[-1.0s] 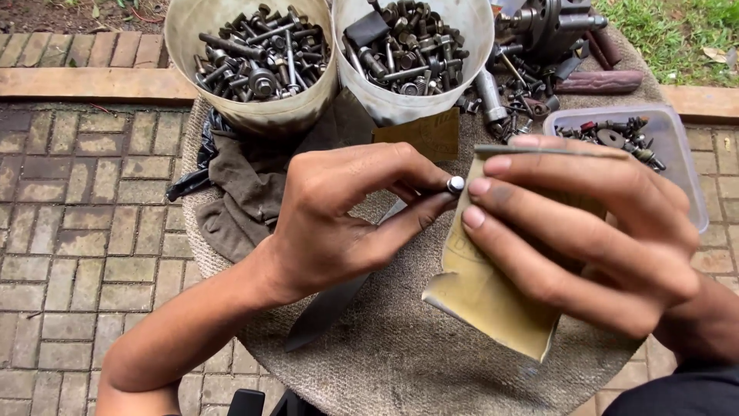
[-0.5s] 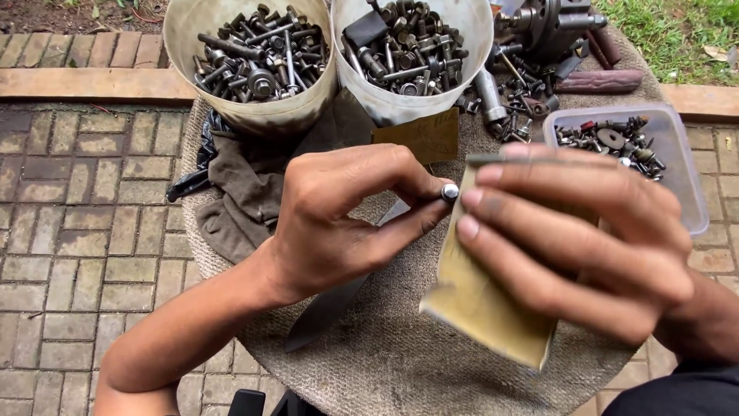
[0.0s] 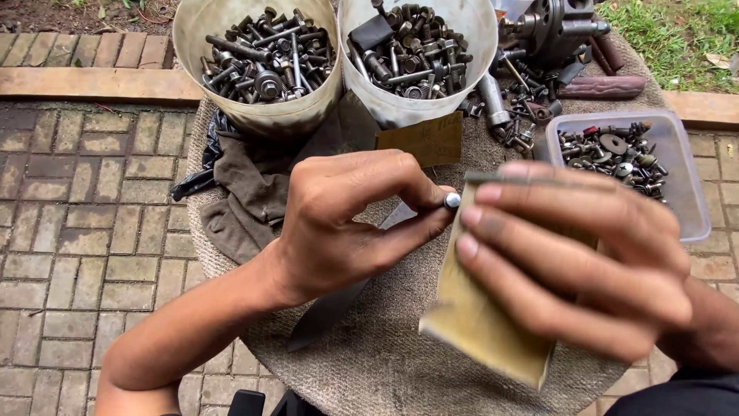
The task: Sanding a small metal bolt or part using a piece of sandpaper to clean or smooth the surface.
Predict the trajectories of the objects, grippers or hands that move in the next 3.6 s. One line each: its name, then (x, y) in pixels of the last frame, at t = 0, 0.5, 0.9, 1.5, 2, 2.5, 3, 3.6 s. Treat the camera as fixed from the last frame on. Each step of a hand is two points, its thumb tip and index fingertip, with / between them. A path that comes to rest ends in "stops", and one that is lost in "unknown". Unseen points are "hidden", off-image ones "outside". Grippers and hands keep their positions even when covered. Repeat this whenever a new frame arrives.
folded yellow-backed sandpaper: (509, 274) (513, 282) (508, 272) (501, 294) (495, 291) (500, 283) stops
right hand: (471, 261)/(457, 241) (468, 269)/(459, 253) (464, 259)/(458, 240) (468, 277)/(454, 269) (465, 275)/(447, 271) (461, 259)/(451, 259) (453, 263)/(451, 248) (463, 261)/(453, 254)

